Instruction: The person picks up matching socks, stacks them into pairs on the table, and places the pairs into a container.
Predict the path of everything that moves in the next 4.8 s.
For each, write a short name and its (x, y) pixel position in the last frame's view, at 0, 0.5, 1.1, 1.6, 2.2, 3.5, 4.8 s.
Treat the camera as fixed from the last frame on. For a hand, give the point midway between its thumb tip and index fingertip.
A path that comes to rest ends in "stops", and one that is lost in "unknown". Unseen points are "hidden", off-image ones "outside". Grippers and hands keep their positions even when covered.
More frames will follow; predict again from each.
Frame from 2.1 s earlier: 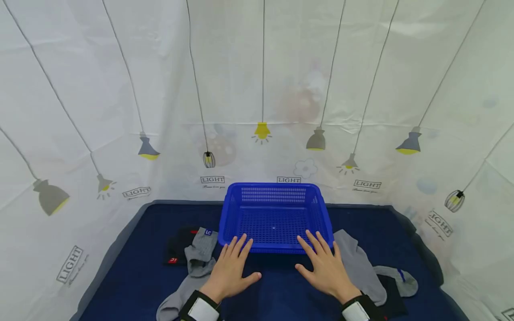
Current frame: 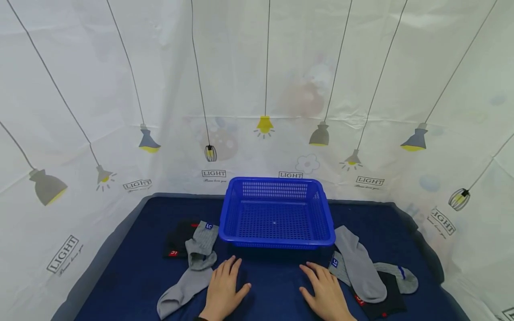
gray sock with blue logo: (202, 245) (202, 245) (202, 245) (203, 239) (203, 239) (214, 252) (263, 269)
left hand: (247, 267) (231, 259) (213, 252) (211, 250) (210, 250) (215, 264) (258, 279)

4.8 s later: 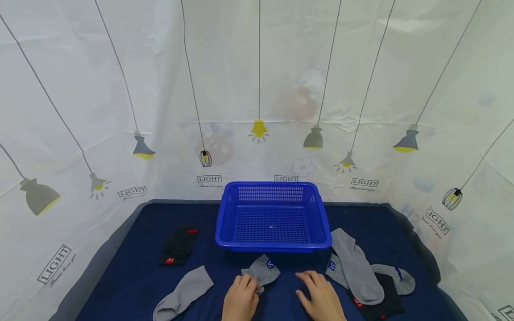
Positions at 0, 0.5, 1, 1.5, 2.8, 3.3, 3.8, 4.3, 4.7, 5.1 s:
gray sock with blue logo: (259, 273) (278, 276) (284, 279) (282, 285) (276, 290) (275, 289) (274, 287) (273, 272) (267, 267) (268, 274)
left hand: (255, 284) (273, 287) (277, 291) (274, 290) (262, 297) (261, 297) (251, 290) (243, 270) (236, 257) (238, 265)
right hand: (295, 278) (298, 277) (300, 278) (299, 276) (287, 276) (288, 281) (295, 277) (295, 268) (289, 263) (290, 268)

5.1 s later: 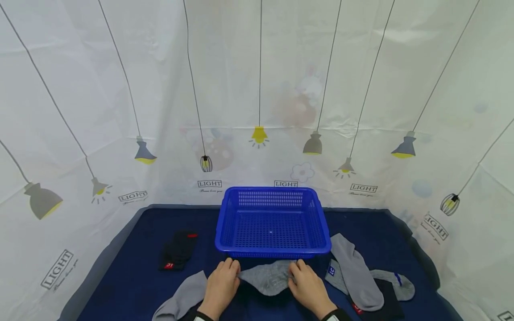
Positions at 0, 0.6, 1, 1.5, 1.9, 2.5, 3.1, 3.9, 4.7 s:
gray sock with blue logo: (267, 278) (277, 289) (278, 296) stops
left hand: (238, 270) (248, 288) (251, 299) unknown
right hand: (290, 273) (298, 280) (299, 283) (302, 285) (301, 281) (293, 290) (292, 292) (300, 281) (323, 273)

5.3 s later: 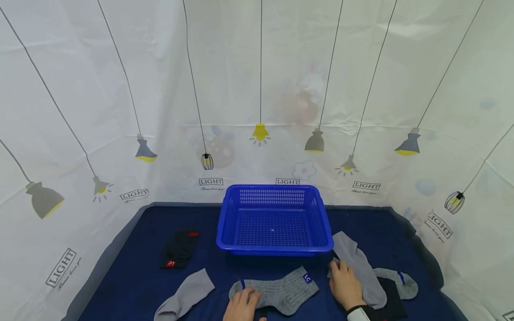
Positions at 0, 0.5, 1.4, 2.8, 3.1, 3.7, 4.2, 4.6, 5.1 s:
gray sock with blue logo: (392, 278) (392, 278) (356, 248) (380, 235) (370, 240) (341, 253) (314, 255) (290, 257) (260, 259)
plain light gray sock: (362, 269) (362, 269) (362, 272) (366, 258) (368, 268) stops
left hand: (265, 296) (265, 295) (263, 297) (264, 296) (264, 297) (263, 298) (260, 297) (256, 297) (246, 296)
right hand: (329, 268) (334, 266) (354, 241) (386, 216) (371, 218) (340, 234) (317, 230) (290, 229) (260, 231)

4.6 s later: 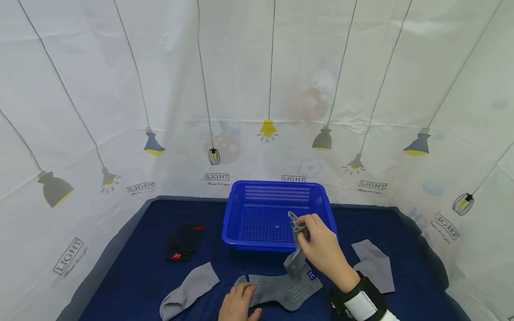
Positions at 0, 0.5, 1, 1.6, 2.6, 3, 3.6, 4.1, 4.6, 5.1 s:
gray sock with blue logo: (297, 253) (269, 254) (244, 260) (266, 265) (283, 280) (288, 284) (293, 286) (299, 294) stops
left hand: (260, 292) (250, 290) (241, 287) (256, 284) (262, 281) stops
right hand: (297, 225) (267, 227) (248, 232) (272, 241) (293, 252) (303, 261) (316, 267) (329, 272) (324, 281) (323, 287)

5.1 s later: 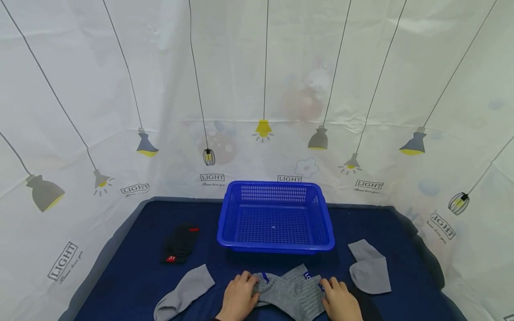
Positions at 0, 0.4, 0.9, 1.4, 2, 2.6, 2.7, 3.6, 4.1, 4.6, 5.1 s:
gray sock with blue logo: (293, 274) (293, 274) (293, 274) (293, 274) hidden hidden hidden hidden (278, 297) stops
gray sock with blue logo: (293, 296) (293, 296) (293, 296) (292, 293) (280, 291) stops
left hand: (259, 282) (258, 283) (255, 281) (252, 281) (242, 287) (242, 290) (242, 290) (239, 292) (240, 293) (239, 289) (239, 288)
right hand: (319, 287) (318, 289) (320, 289) (321, 281) (307, 271) (305, 270) (305, 271) (309, 272) (307, 274) (309, 277) (310, 278)

